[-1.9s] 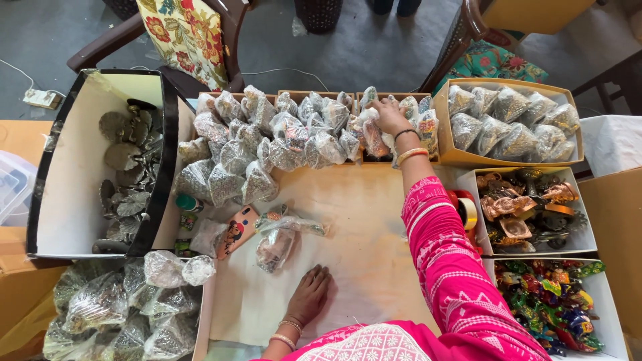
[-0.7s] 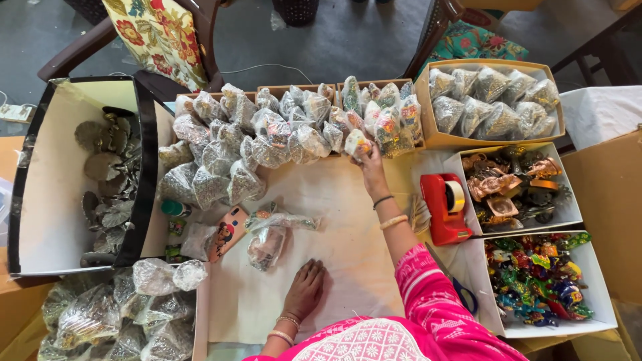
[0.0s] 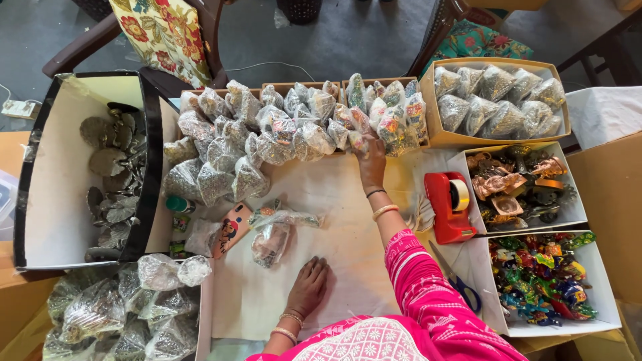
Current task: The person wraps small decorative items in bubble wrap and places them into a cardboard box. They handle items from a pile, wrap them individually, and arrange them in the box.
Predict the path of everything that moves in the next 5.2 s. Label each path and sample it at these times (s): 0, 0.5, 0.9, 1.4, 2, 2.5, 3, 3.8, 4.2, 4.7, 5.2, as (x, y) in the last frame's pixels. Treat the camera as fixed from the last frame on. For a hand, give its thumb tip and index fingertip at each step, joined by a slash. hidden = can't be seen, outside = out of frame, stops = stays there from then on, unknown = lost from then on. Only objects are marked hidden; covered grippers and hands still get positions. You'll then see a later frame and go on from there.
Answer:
wrapped copper figurine with dark base: (271, 244) (271, 244) (271, 244) (262, 238) (271, 235) (258, 231) (216, 256) (276, 217) (271, 225) stops
slender wrapped green and orange figurine: (283, 216) (283, 216) (283, 216) (291, 208) (332, 209) (333, 207) (334, 205) (327, 210) (327, 217) stops
left hand: (324, 282)/(326, 265) (323, 281)/(325, 263) (307, 276)/(307, 265) (274, 246)/(239, 239) (269, 242)/(260, 232) (255, 239)/(245, 234) (215, 267)/(199, 261) (274, 224)/(266, 213) (246, 216)/(237, 206) (254, 182)/(236, 173) (246, 180)/(228, 168)
right hand: (353, 148)/(364, 135) (354, 150)/(360, 135) (327, 186)/(331, 173) (320, 216)/(316, 207) (359, 223)/(361, 211) (358, 220)/(362, 209) (359, 220)/(363, 208) (353, 225)/(356, 213) (354, 232)/(357, 220) (356, 232)/(361, 221) (351, 232)/(355, 220)

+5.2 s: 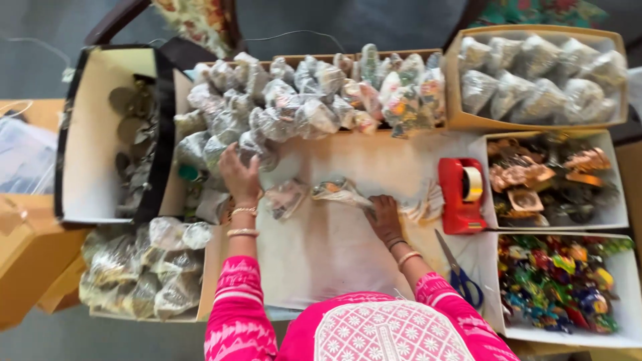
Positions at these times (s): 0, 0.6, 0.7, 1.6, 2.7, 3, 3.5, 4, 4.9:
wrapped orange patterned figurine: (282, 97) (282, 97) (282, 97) (282, 97) (280, 92) (281, 76) (354, 61) (363, 64) (357, 74)
left hand: (255, 156)/(237, 144) (247, 125)/(241, 117) (247, 123)/(241, 114) (265, 133)/(263, 116) (284, 95)/(271, 81) (281, 80)/(276, 65) (356, 63)/(359, 48) (362, 61)/(369, 49) (354, 69)/(357, 62)

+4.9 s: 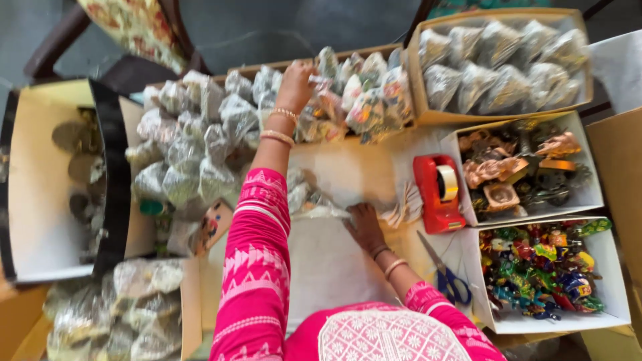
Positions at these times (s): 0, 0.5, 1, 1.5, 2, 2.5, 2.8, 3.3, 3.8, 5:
bubble-wrapped golden cone ornament: hidden (253, 179) (258, 181) (251, 178) (289, 173) (344, 203) (376, 200) (426, 184) (459, 93) (447, 97)
wrapped orange patterned figurine: (319, 84) (314, 96) stops
left hand: (313, 83)/(315, 75) (249, 188)/(244, 185) (253, 193)/(254, 177) (253, 190)/(244, 171) (285, 188)/(281, 178) (341, 208)/(343, 199) (360, 198)/(364, 197) (424, 193)/(427, 176) (464, 111)/(463, 81) (424, 113)/(436, 100)
right hand: (343, 223)/(347, 211) (340, 224)/(346, 209) (272, 197)/(265, 172) (261, 172)/(257, 164) (302, 164)/(293, 161) (344, 205)/(344, 197) (379, 212)/(377, 193) (426, 197)/(426, 184) (457, 100)/(469, 93) (451, 97)/(458, 90)

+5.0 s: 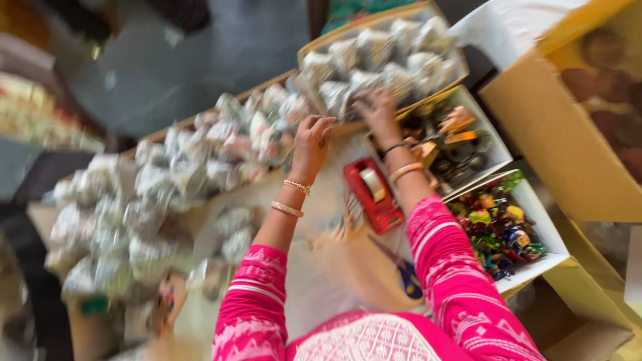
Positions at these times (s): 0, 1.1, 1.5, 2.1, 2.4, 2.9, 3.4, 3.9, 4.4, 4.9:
bubble-wrapped golden cone ornament: (234, 221) (235, 206) (276, 213) (333, 73) (366, 40) (369, 45) (367, 48) stops
bubble-wrapped golden cone ornament: (237, 246) (232, 252) hidden hidden hidden hidden hidden hidden (242, 250) (250, 227)
left hand: (327, 131)/(333, 117) (229, 272)/(218, 259) (269, 222)/(274, 210) (329, 83)/(325, 81) (369, 39)/(353, 35) (377, 43)/(360, 35) (352, 48)/(354, 35) (352, 171)/(356, 168) (251, 290)/(251, 279) (241, 230)/(240, 221)
right hand: (354, 105)/(358, 97) (253, 211)/(246, 203) (296, 213)/(289, 210) (372, 201)/(373, 197) (353, 252)/(354, 247) (355, 257)/(356, 248) (353, 258)/(356, 250) (354, 249)/(354, 240) (351, 255)/(353, 250) (357, 255)/(360, 249)

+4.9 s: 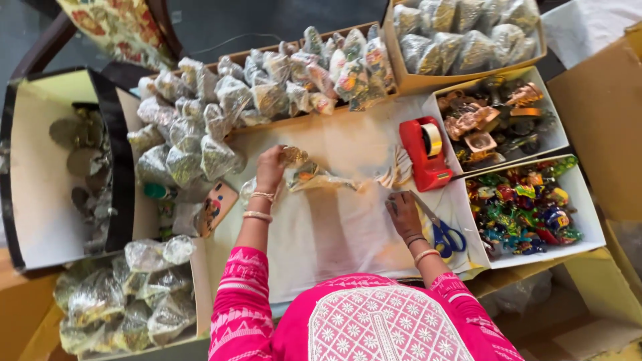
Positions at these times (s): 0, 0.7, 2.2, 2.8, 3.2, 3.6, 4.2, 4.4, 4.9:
wrapped copper figurine with dark base: (250, 192) (250, 192) (250, 192) (250, 192) (250, 192) (250, 192) (259, 190) (267, 193) (293, 196)
slender wrapped green and orange figurine: (316, 178) (316, 178) (316, 178) (316, 178) (316, 178) (310, 173) (328, 171) stops
bubble-wrapped golden cone ornament: (293, 156) (373, 167) (492, 5) (481, 9) stops
left hand: (284, 157)/(285, 149) (367, 162)/(368, 150) (336, 229)/(331, 210) (338, 224)/(333, 207) (339, 210)/(336, 200) (316, 222)/(314, 210) (263, 196)/(248, 196) (276, 205)/(260, 199) (288, 208)/(267, 194)
right hand: (387, 202)/(390, 197) (375, 181)/(380, 166) (493, 13)/outside (497, 18)/(499, 14) (395, 105)/(396, 102) (338, 179)/(332, 167) (335, 199)/(335, 186) (312, 210)/(313, 188) (305, 197)/(303, 184)

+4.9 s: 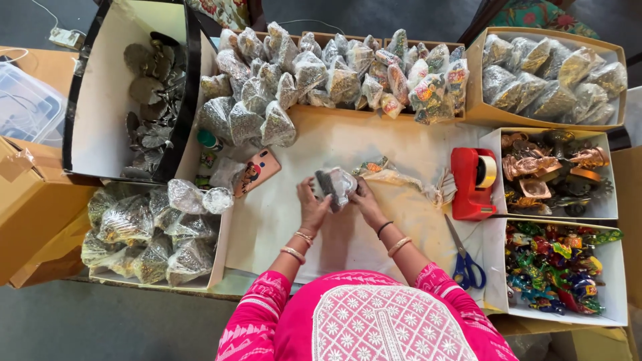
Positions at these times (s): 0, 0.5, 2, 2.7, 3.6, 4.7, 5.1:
wrapped copper figurine with dark base: (336, 187) (339, 192) (313, 140) (322, 148) (347, 201) (348, 196) (347, 194)
slender wrapped green and orange figurine: (386, 173) (386, 173) (386, 173) (386, 173) (380, 164) (317, 123) (321, 130)
left hand: (330, 196)/(314, 177) (334, 205)/(329, 180) (325, 157)/(302, 150) (318, 154)/(314, 152) (336, 200)/(338, 197) (337, 201)/(330, 185) (338, 200)/(330, 185)
right hand: (347, 190)/(347, 178) (351, 193)/(348, 175) (371, 213)/(370, 203) (370, 211)/(371, 199) (397, 176)/(395, 166) (342, 132)/(340, 120) (346, 133)/(347, 123)

